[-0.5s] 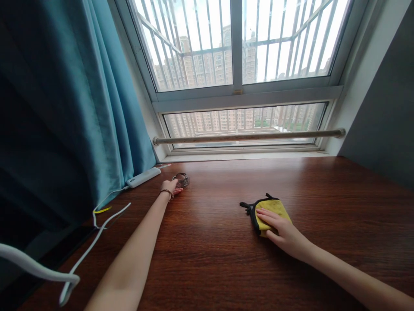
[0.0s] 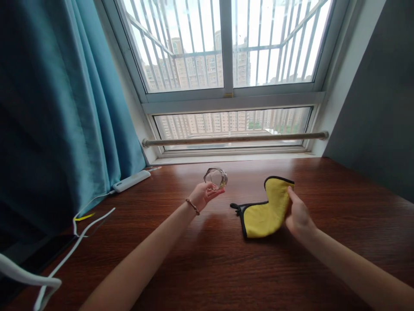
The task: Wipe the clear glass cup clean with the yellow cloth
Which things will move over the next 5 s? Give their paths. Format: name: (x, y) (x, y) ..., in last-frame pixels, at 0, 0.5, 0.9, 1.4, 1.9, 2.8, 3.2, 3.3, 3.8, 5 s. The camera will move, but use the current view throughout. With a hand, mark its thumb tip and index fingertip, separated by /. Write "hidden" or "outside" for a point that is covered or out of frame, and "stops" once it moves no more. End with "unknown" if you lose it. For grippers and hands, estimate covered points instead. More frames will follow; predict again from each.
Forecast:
yellow cloth with black trim: (267, 213) (266, 221) (269, 232) (269, 236) (264, 228) (263, 240) (261, 237) (260, 238) (258, 244) (259, 246)
clear glass cup: (215, 179) (253, 202) (253, 206) (256, 207) (249, 203) (260, 209) (258, 205) (258, 205) (259, 210) (258, 211)
left hand: (216, 185)/(216, 185) (259, 210)/(247, 206) (261, 219)/(254, 206) (265, 224)/(257, 207) (258, 212)/(252, 206) (267, 232)/(259, 212) (263, 223)/(260, 205) (262, 221)/(261, 205) (268, 234)/(261, 205) (267, 232)/(264, 206)
right hand: (285, 187)/(278, 186) (265, 200)/(258, 200) (260, 207)/(261, 209) (261, 206)/(265, 211) (264, 204)/(257, 197) (268, 204)/(268, 209) (267, 205)/(266, 204) (266, 205)/(266, 204) (266, 207)/(270, 218) (266, 208)/(267, 212)

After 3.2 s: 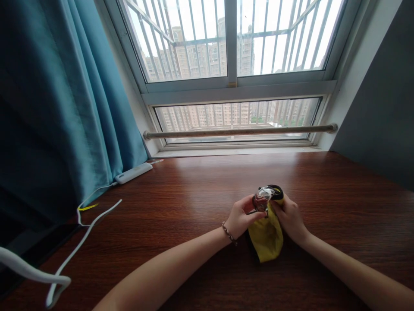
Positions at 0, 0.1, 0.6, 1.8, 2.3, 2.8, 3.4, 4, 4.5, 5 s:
yellow cloth with black trim: (267, 232) (267, 232) (265, 239) stops
left hand: (268, 217)/(265, 199) (267, 215)/(266, 199) (274, 228)/(267, 198) (273, 226)/(269, 200) (272, 226)/(268, 204) (270, 222)/(267, 200) (268, 219)/(266, 205) (267, 221)/(259, 193) (265, 213)/(267, 200) (270, 228)/(263, 192)
right hand: (272, 199)/(271, 198) (271, 199)/(271, 198) (271, 201)/(275, 212) (271, 202)/(272, 206) (270, 203)/(271, 209) (268, 203)/(270, 206) stops

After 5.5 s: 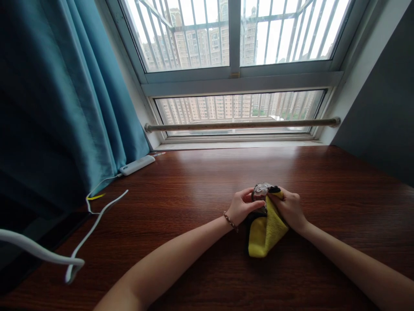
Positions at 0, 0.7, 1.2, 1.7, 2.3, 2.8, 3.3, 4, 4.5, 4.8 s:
left hand: (266, 205)/(264, 192) (270, 213)/(269, 191) (269, 210)/(267, 196) (265, 202)/(268, 196) (269, 209)/(269, 193) (264, 199)/(263, 204) (263, 197)/(265, 191) (269, 207)/(267, 189) (271, 214)/(265, 187) (269, 210)/(268, 190)

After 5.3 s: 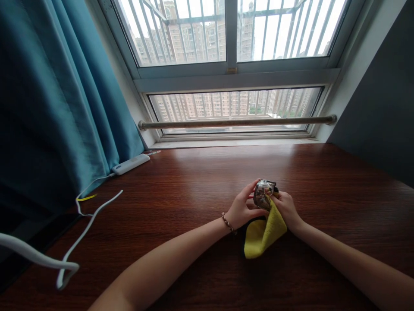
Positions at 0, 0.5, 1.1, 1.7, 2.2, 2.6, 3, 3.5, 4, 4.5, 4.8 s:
clear glass cup: (264, 194) (259, 196) (252, 189) (252, 196) (251, 196) (250, 193) (250, 192) (249, 195) (249, 190) (244, 191) (247, 193)
left hand: (269, 216)/(260, 181) (263, 203)/(258, 182) (245, 182)/(253, 184) (245, 181)/(261, 191) (250, 185)/(256, 186) (251, 186)/(254, 181) (253, 189)/(255, 183) (249, 185)/(256, 188) (251, 189)/(247, 179) (235, 179)/(251, 185) (236, 179)/(257, 191)
right hand: (266, 192)/(266, 201) (262, 195)/(263, 200) (276, 184)/(277, 192) (264, 210)/(257, 189) (254, 218)/(251, 191) (261, 205)/(258, 189) (261, 202)/(258, 198) (254, 209)/(254, 194) (260, 206)/(257, 199) (262, 210)/(252, 200) (267, 202)/(257, 190)

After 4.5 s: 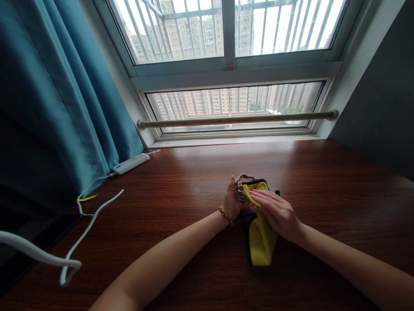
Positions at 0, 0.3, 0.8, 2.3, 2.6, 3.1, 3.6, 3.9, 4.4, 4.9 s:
yellow cloth with black trim: (261, 231) (263, 227) (265, 233) (261, 222) (261, 227) (261, 230) stops
clear glass cup: (244, 189) (246, 191) (252, 202) (252, 189) (252, 193) (257, 203) (258, 198) (254, 193) (253, 197) (248, 191)
left hand: (234, 177)/(250, 183) (235, 177)/(257, 189) (246, 183)/(263, 191) (264, 205)/(247, 178) (265, 212)/(251, 181) (265, 217)/(256, 184) (270, 217)/(255, 181) (266, 214)/(249, 177) (263, 211)/(254, 190) (253, 191)/(249, 183)
right hand: (262, 208)/(251, 198) (266, 200)/(256, 188) (267, 207)/(255, 196) (269, 192)/(260, 184) (267, 199)/(260, 184) (269, 194)/(258, 184) (270, 192)/(265, 185) (275, 193)/(269, 188) (273, 204)/(262, 191) (267, 195)/(258, 185)

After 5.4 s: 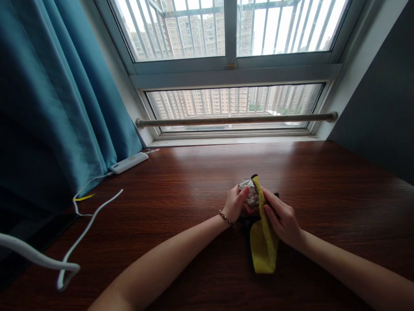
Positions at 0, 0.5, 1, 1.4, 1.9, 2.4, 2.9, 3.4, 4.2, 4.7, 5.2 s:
yellow cloth with black trim: (265, 234) (266, 231) (266, 228) (266, 226) (285, 211) (298, 224) (278, 223) (276, 228) (279, 232) (324, 233) (397, 237)
clear glass cup: (249, 195) (257, 200) (258, 197) (249, 188) (257, 196) (240, 183) (238, 182) (239, 183) (239, 183) (241, 183) (244, 183)
left hand: (250, 186)/(253, 192) (270, 216)/(256, 187) (268, 213)/(255, 184) (262, 202)/(240, 176) (267, 215)/(248, 180) (243, 180)/(240, 179) (239, 177)/(238, 178) (241, 178)/(239, 178) (241, 178)/(239, 179) (242, 180)/(240, 180) (239, 178)/(245, 181)
right hand: (267, 207)/(262, 189) (271, 196)/(262, 185) (270, 191)/(264, 181) (271, 190)/(264, 187) (304, 183)/(305, 176) (341, 207)/(343, 196) (274, 256)/(257, 240) (277, 263)/(262, 242) (288, 223)/(297, 227) unknown

